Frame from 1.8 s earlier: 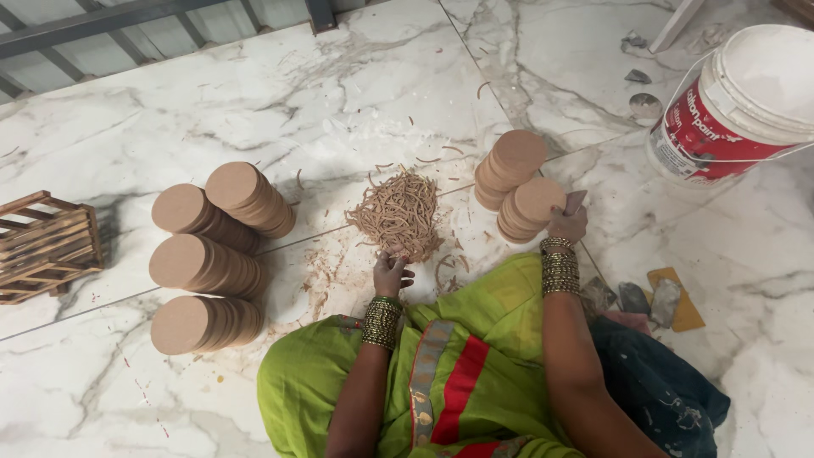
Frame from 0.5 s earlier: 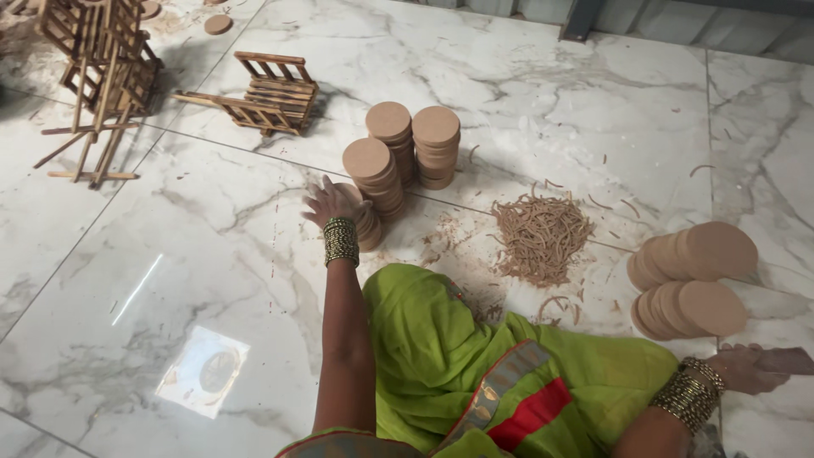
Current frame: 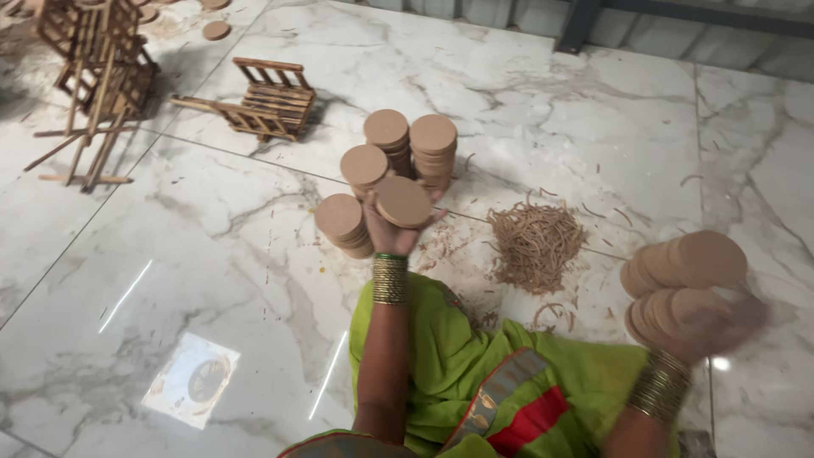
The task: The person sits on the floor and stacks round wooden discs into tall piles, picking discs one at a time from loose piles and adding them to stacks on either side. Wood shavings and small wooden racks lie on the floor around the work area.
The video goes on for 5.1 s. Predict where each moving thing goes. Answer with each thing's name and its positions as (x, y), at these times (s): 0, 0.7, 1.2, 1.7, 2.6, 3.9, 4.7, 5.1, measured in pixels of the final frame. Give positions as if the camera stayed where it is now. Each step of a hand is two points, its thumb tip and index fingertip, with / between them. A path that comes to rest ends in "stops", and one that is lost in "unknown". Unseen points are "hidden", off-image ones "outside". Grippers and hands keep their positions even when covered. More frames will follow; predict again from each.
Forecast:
small flat metal scraper: (748, 309) hidden hidden (800, 390) (781, 373) (758, 349) hidden hidden
round tan disc: (403, 201) (523, 251) (518, 262) (752, 355) (735, 338) (709, 336) stops
round tan disc: (337, 214) (337, 214) (337, 214) (337, 214) (348, 227) (483, 261) (521, 282) (503, 276)
left hand: (370, 184)/(403, 168) (501, 223)/(512, 217) (488, 236)/(498, 231) (487, 237)/(486, 228) (402, 245)/(359, 193) (495, 246)/(497, 229) (503, 251)/(538, 257) (501, 254)/(515, 254)
right hand: (747, 297)/(795, 298) (535, 228)/(546, 207) (528, 263)/(544, 237) (769, 363)/outside (735, 351)/(801, 348) (697, 343)/(782, 339) (659, 295)/(698, 284) (498, 286)/(513, 254)

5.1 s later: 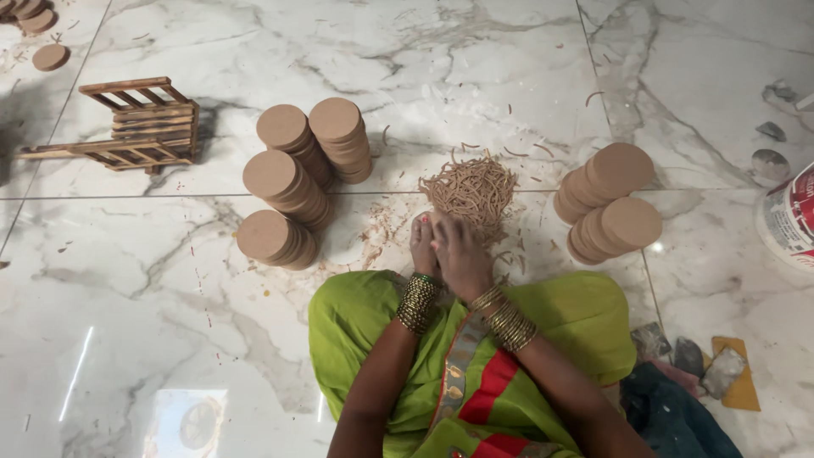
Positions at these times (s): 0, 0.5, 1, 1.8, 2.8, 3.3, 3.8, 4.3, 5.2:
small flat metal scraper: hidden (473, 274) (577, 273) (741, 271) (700, 261) (580, 263) (448, 266) (427, 266) (683, 255)
round tan disc: (436, 229) (445, 254) (476, 267) (681, 244) (648, 231) (648, 231) (648, 231) (648, 231) hidden
round tan disc: (262, 234) (262, 234) (262, 234) (262, 234) (276, 238) (275, 214) (428, 252) (417, 248) (638, 237)
left hand: (427, 209)/(441, 204) (427, 235)/(436, 230) (448, 230)/(453, 227) (474, 241)/(465, 220) (318, 230)/(242, 206) (296, 201)/(251, 182) (418, 232)/(436, 227) (411, 226)/(431, 226) (477, 253)/(480, 248)
right hand: (429, 242)/(436, 205) (454, 275)/(463, 235) (485, 222)/(461, 222) (705, 251)/(735, 243) (678, 244)/(735, 226) (649, 211)/(692, 201) (425, 291)/(428, 250) (424, 266)/(424, 236) (651, 243)/(694, 236)

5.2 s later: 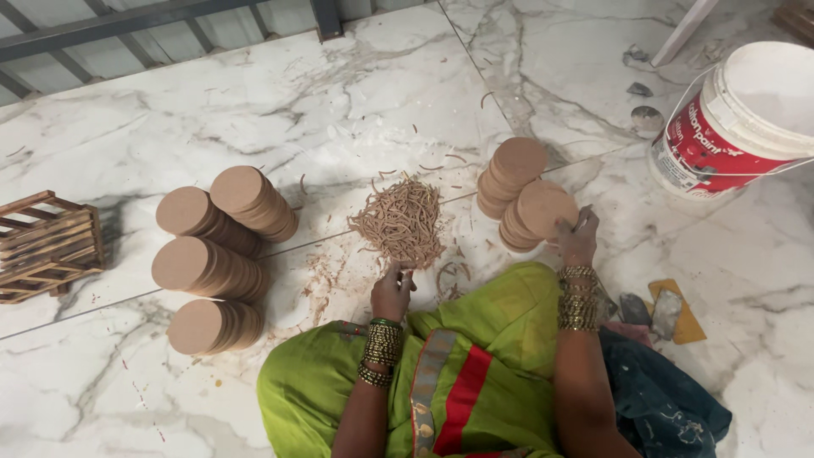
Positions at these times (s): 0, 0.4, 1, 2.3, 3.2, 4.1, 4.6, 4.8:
small flat metal scraper: (584, 216) (580, 218) (589, 220) (445, 248) hidden (595, 235) (555, 146) (543, 149)
round tan disc: (548, 210) (552, 208) (558, 205) (529, 218) (529, 218) hidden hidden hidden
round tan disc: (181, 262) (181, 262) (181, 262) (184, 264) (390, 279) (544, 209) stops
left hand: (410, 269)/(412, 264) (424, 271)/(425, 265) (427, 280)/(429, 272) (204, 242)/(134, 245) (362, 259)/(365, 254) (373, 256)/(380, 251) stops
right hand: (555, 214)/(588, 197) (534, 224)/(605, 185) (554, 224)/(601, 193) (428, 250)/(439, 224) (360, 277)/(361, 247) (570, 230)/(602, 206) (547, 143)/(553, 126) (534, 150)/(541, 131)

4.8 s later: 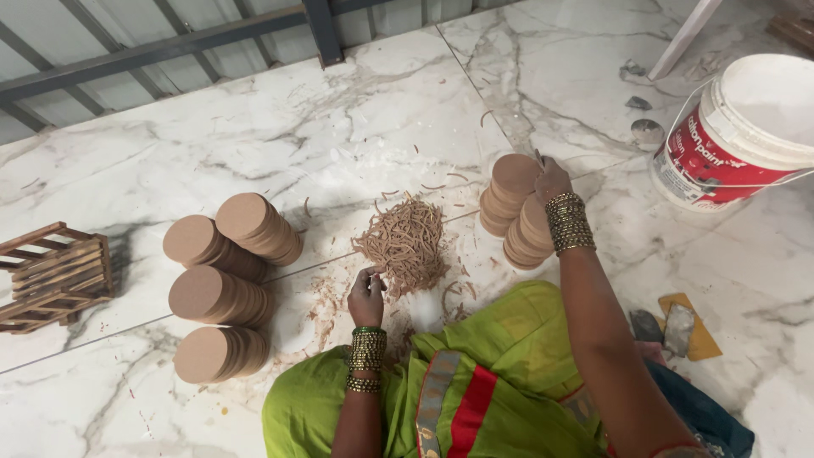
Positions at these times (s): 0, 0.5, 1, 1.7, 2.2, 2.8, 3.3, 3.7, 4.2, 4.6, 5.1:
small flat metal scraper: (539, 159) (458, 225) (383, 285) (347, 343) (345, 316) (524, 293) (648, 276) (633, 277) (616, 279) (526, 245) (441, 289)
round tan disc: (196, 293) (196, 293) (172, 289) (377, 300) (381, 303) (385, 306) (619, 248) (565, 275) stops
round tan disc: hidden hidden hidden (199, 305) (199, 305) (199, 305) (199, 305) (199, 305) (199, 305) (179, 310) (183, 310)
left hand: (376, 270)/(381, 264) (288, 254)/(271, 244) (182, 273)/(96, 293) (366, 318)/(377, 287) (348, 308)/(349, 278) (381, 310)/(371, 297) (400, 297)/(392, 279) (397, 293)/(388, 278) (212, 293)/(121, 298) (194, 299)/(105, 300) (149, 304)/(139, 302)
right hand: (530, 160)/(537, 141) (443, 235)/(441, 219) (372, 284)/(370, 269) (330, 340)/(318, 311) (335, 326)/(323, 286) (397, 307)/(399, 284) (642, 250)/(673, 248) (596, 288)/(618, 284) (583, 251)/(604, 250) (517, 241)/(529, 227) (451, 264)/(462, 245)

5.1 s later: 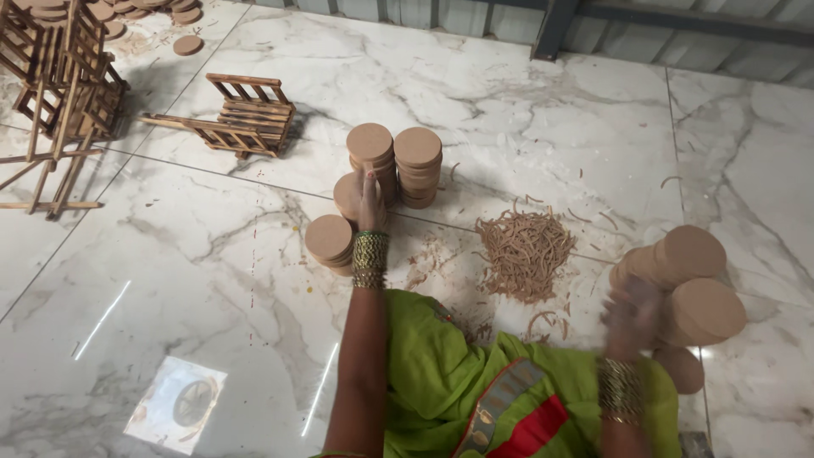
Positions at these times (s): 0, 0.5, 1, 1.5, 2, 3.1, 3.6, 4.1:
small flat metal scraper: (614, 295) (499, 278) hidden hidden hidden hidden hidden hidden
round tan disc: (369, 182) (483, 264) (492, 273) (702, 311) (718, 400) hidden (687, 375) (687, 375)
round tan disc: (351, 193) (351, 193) (351, 193) (351, 193) (351, 193) (386, 181) (490, 284) (523, 300)
left hand: (375, 157)/(358, 154) (478, 228)/(505, 231) (477, 242)/(487, 242) (494, 250)/(491, 239) (499, 247)/(497, 237) (406, 167)/(379, 155) (498, 270)/(496, 263) (515, 257)/(518, 248)
right hand: (631, 280)/(649, 270) (476, 291)/(478, 257) (493, 265)/(511, 238) (718, 324)/(748, 325) (731, 394)/(740, 413) (736, 326)/(763, 319) (497, 294)/(512, 265) (528, 280)/(525, 246)

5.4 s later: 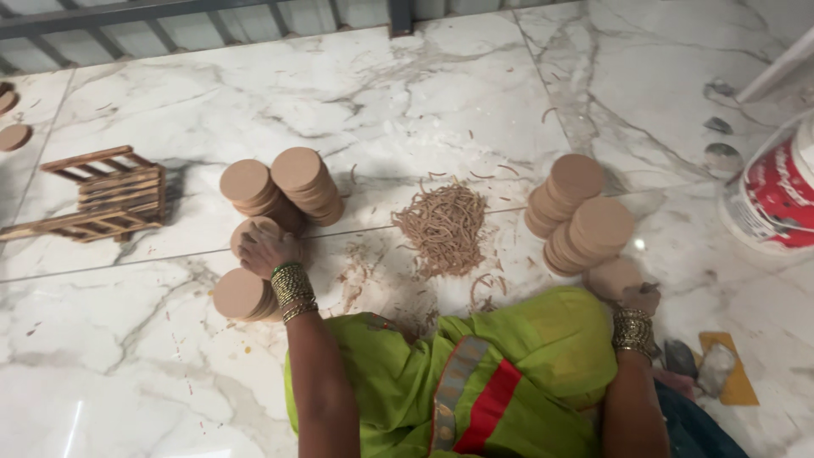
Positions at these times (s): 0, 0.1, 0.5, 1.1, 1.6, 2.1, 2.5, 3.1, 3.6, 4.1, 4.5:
small flat metal scraper: (647, 290) (653, 288) (674, 279) hidden hidden hidden hidden hidden hidden hidden (668, 288)
round tan disc: (616, 277) (607, 273) (598, 287) (598, 287) (598, 287) (598, 287) (598, 287) hidden hidden hidden hidden
round tan disc: (254, 238) (254, 238) (250, 220) (390, 250) (438, 289) (463, 246) (648, 284) (619, 286) (613, 275) (604, 276) (604, 276)
left hand: (291, 225)/(244, 211) (288, 224)/(231, 210) (276, 199)/(207, 199) (354, 229)/(377, 230) (402, 249)/(422, 254) (399, 251)/(408, 248) (382, 240)/(388, 235) (393, 235)/(400, 232) (402, 222)/(408, 218) (331, 219)/(296, 204) (273, 221)/(201, 208)
right hand: (632, 259)/(651, 265) (619, 266)/(638, 267) (667, 258)/(688, 253) (465, 252)/(467, 230) (405, 273)/(400, 244) (473, 252)/(489, 230) (662, 268)/(675, 269) (622, 276)/(629, 279) (611, 263)/(628, 269) (629, 276)/(649, 293) (664, 260)/(680, 268)

